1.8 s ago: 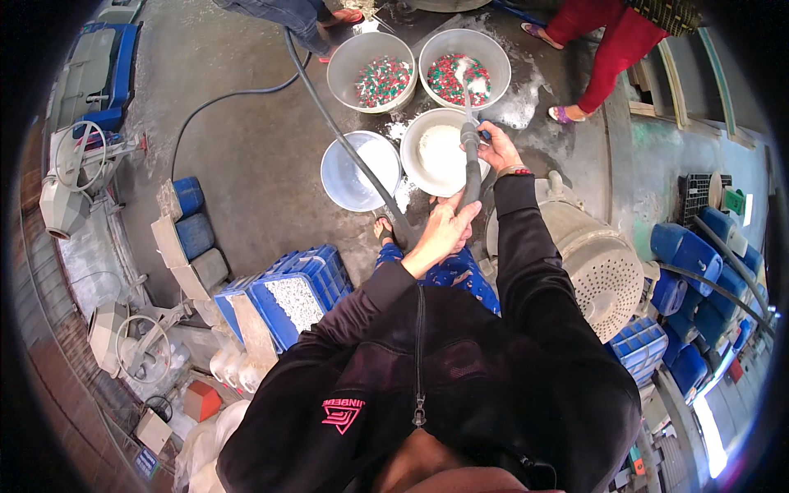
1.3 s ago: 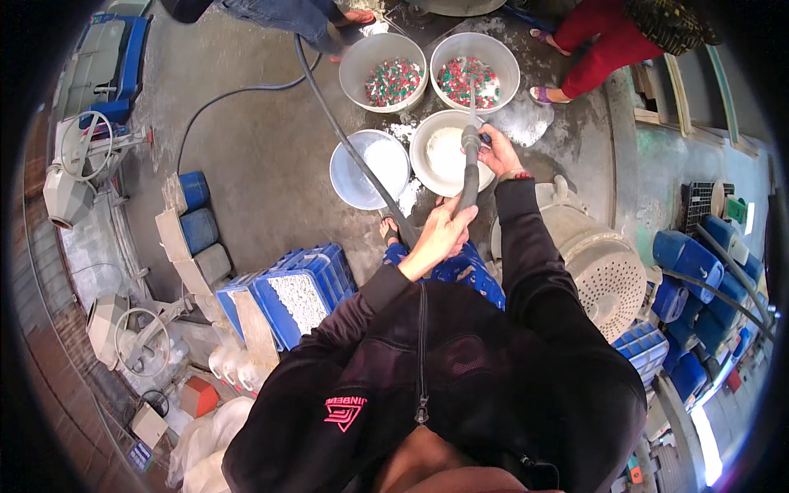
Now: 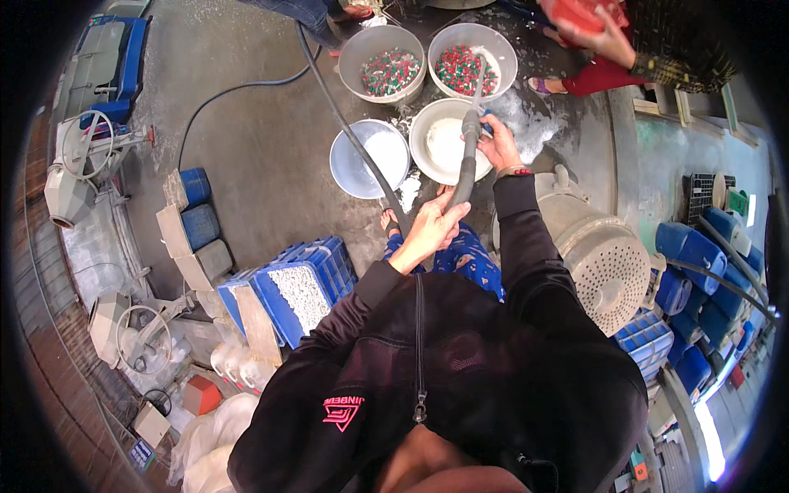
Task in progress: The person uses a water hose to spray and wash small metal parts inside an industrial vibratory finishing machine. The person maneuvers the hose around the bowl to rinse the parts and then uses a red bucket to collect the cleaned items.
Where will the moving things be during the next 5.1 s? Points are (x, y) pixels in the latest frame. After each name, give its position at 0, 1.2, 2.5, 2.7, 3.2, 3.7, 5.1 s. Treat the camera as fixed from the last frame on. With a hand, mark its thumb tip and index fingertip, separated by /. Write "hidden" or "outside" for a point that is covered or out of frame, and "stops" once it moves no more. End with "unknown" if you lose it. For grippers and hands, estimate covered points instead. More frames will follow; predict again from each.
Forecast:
dark water hose with blue valve: (466, 175) (468, 174) (458, 178) (453, 180) (417, 171) (345, 182) (337, 194)
left hand: (466, 211)/(471, 197) (466, 209)/(472, 193) (449, 214)/(452, 194) (447, 208)/(453, 198) (415, 206)/(422, 198) (327, 219)/(337, 217) (311, 229)/(325, 219)
right hand: (485, 118)/(478, 117) (486, 115)/(479, 115) (483, 129)/(477, 127) (477, 126)/(472, 126) (421, 108)/(417, 113) (359, 125)/(357, 127) (365, 137)/(362, 136)

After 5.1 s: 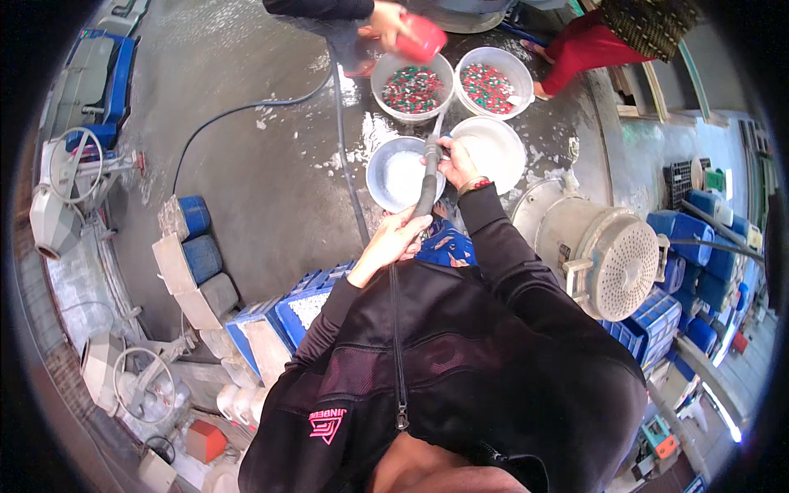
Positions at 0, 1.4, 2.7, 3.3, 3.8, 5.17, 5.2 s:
dark water hose with blue valve: (428, 191) (493, 182) (494, 195) (487, 193) (474, 191) (434, 199) (431, 199)
left hand: (428, 219)/(432, 212) (499, 215)/(500, 202) (496, 226)/(500, 223) (490, 224)/(493, 217) (489, 235)/(483, 215) (455, 226)/(447, 211) (452, 226)/(444, 210)
right hand: (440, 140)/(434, 140) (509, 133)/(504, 131) (511, 149)/(506, 148) (503, 143)/(499, 142) (481, 131)/(475, 130) (429, 136)/(428, 130) (427, 135)/(422, 130)

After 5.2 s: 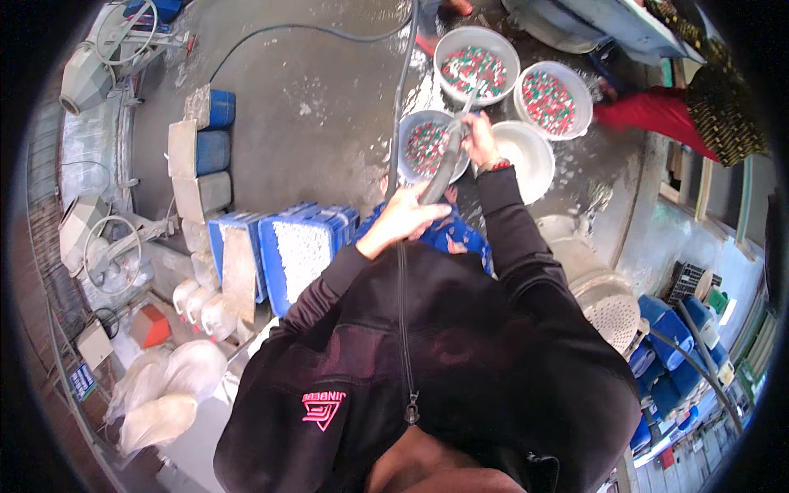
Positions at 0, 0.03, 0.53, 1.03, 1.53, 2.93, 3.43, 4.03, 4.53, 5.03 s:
dark water hose with blue valve: (443, 176) (440, 175) (333, 171) (319, 182) (284, 182) (277, 159) (236, 109) (95, 57) hidden hidden
left hand: (448, 210)/(448, 192) (445, 208)/(445, 190) (312, 193)/(322, 183) (296, 201)/(308, 192) (263, 201)/(282, 175) (248, 177)/(270, 152) (195, 116)/(211, 105) (80, 88)/(85, 77) unknown
right hand: (467, 116)/(469, 111) (465, 115)/(463, 109) (390, 149)/(386, 144) (372, 165)/(378, 161) (341, 172)/(345, 158) (334, 157)/(336, 146) (294, 67)/(307, 71) (337, 66)/(347, 66) outside outside

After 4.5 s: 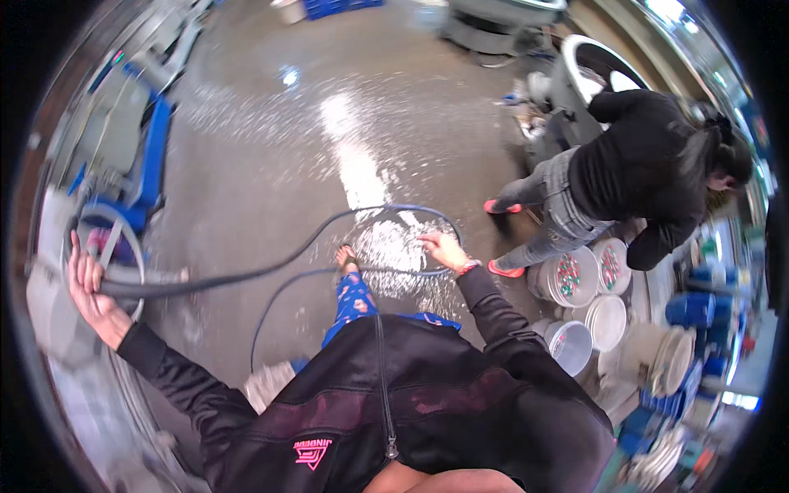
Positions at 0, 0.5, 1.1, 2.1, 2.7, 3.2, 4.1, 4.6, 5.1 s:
dark water hose with blue valve: (79, 237) (188, 40) (333, 60) (523, 6) (547, 12) (546, 12) (546, 26) stops
left hand: (72, 255)/(75, 230) (194, 45)/(196, 40) (319, 74)/(327, 69) (504, 5)/(510, 7) (536, 7)/(546, 13) (540, 5)/(549, 11) (541, 19)/(550, 24) stops
right hand: (428, 244)/(420, 238) (459, 242)/(461, 245) (393, 40)/(406, 36) (578, 22)/(568, 15) (590, 34)/(583, 35) (587, 36)/(580, 36) (585, 44)/(578, 43) (579, 38)/(575, 37) (576, 37)/(581, 37)

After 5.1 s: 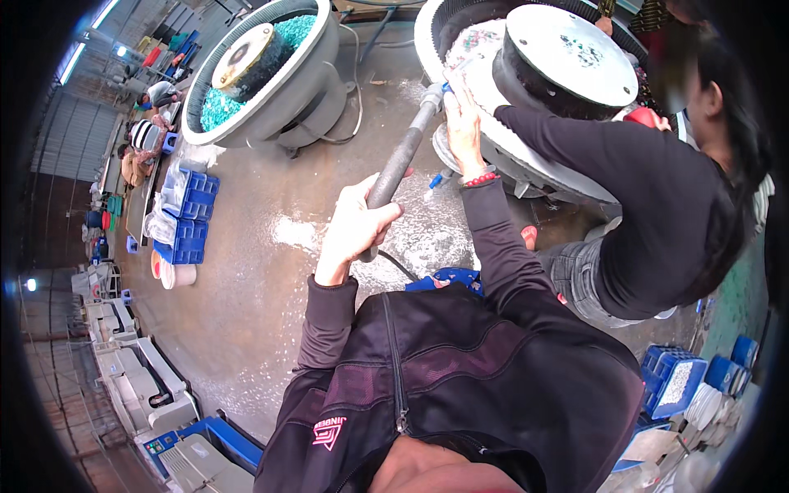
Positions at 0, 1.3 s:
dark water hose with blue valve: (394, 170) (428, 191)
left hand: (400, 211)/(408, 174) (410, 239)/(405, 205)
right hand: (447, 96)/(449, 79) (451, 103)/(434, 95)

